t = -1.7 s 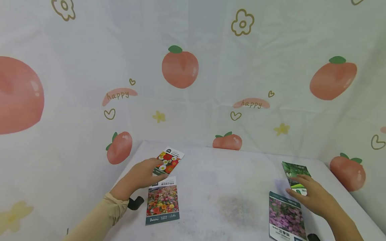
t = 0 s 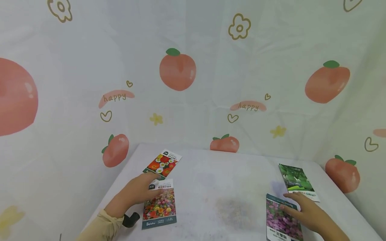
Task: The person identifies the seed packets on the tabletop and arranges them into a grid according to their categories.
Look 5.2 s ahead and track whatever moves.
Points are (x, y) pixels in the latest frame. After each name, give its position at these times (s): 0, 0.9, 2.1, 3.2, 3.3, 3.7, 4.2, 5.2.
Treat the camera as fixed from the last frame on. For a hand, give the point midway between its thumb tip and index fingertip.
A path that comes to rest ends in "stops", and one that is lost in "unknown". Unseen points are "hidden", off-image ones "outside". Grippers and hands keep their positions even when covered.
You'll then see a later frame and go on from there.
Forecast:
left hand: (160, 187) (161, 192) (163, 197) (164, 204) stops
right hand: (281, 203) (278, 209) (274, 218) (273, 219) stops

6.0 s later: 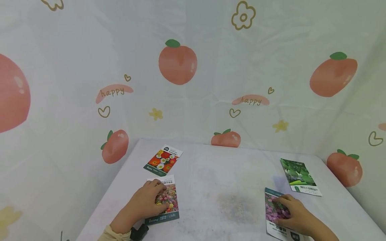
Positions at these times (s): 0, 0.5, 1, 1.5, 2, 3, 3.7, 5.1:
purple flower seed packet: (283, 215) (277, 213) (275, 212) (272, 212) (270, 211) (265, 211) (262, 211) (259, 211)
right hand: (272, 213) (267, 212) (264, 210) (261, 209) (259, 209) (255, 210) (252, 209) (249, 211)

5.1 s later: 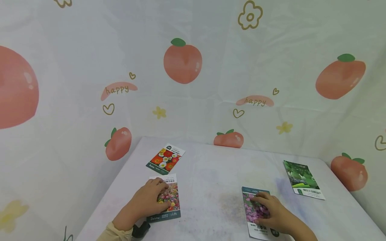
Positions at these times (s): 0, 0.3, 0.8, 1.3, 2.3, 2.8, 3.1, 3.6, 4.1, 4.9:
multicolored flower seed packet: (164, 198) (164, 198) (164, 198) (166, 198) (169, 199) (171, 199) (173, 199) (178, 200) (179, 201) (183, 201)
left hand: (167, 199) (167, 198) (168, 198) (170, 198) (172, 199) (175, 199) (177, 200) (182, 201) (184, 201) (187, 202)

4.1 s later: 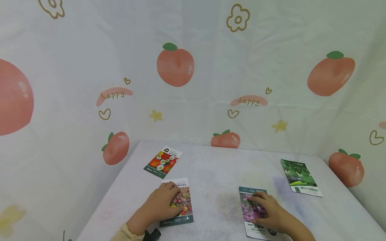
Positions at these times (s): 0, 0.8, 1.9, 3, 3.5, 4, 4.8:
multicolored flower seed packet: (176, 202) (179, 202) (183, 203) (185, 204) (188, 204) (190, 205) (194, 205)
left hand: (181, 202) (184, 203) (188, 204) (191, 205) (194, 206) (196, 206) (200, 207)

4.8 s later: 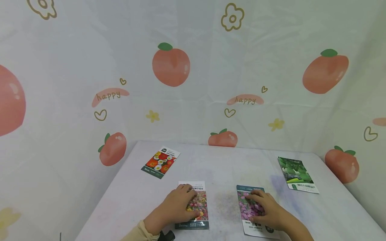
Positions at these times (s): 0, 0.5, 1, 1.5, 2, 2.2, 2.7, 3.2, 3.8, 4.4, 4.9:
multicolored flower seed packet: (192, 205) (195, 206) (198, 207) (200, 208) (202, 207) (202, 207) (204, 208) (205, 208) (208, 208) (211, 208) (213, 208)
left hand: (198, 206) (201, 208) (203, 209) (206, 210) (209, 210) (209, 210) (211, 211) (211, 210) (214, 211) (217, 212) (219, 211)

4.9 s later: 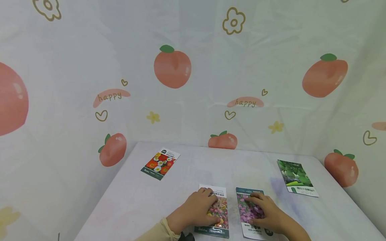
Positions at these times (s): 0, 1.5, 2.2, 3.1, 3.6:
left hand: (219, 213) (223, 214) stops

